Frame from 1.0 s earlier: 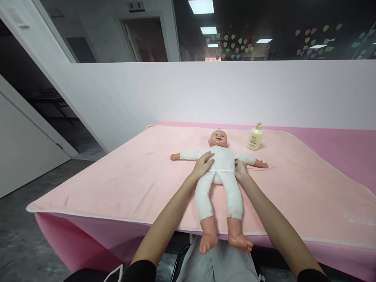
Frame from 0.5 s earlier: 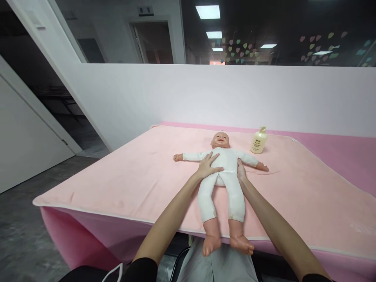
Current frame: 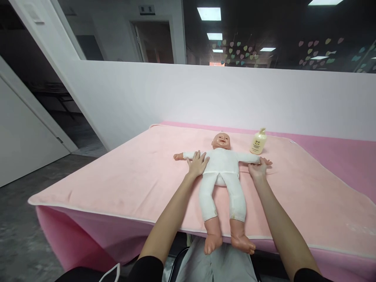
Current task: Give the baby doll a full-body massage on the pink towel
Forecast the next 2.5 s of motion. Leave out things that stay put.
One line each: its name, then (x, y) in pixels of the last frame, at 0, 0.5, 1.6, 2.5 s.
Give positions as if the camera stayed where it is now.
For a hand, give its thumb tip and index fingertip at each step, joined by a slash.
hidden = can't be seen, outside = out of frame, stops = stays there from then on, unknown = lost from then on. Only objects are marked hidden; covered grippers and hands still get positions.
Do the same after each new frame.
left hand: (208, 158)/(207, 154) (186, 154)/(185, 152) (176, 151)/(178, 153) (170, 152)/(175, 152)
right hand: (260, 158)/(261, 159) (265, 159)/(266, 162) (267, 158)/(266, 160) (274, 158)/(268, 160)

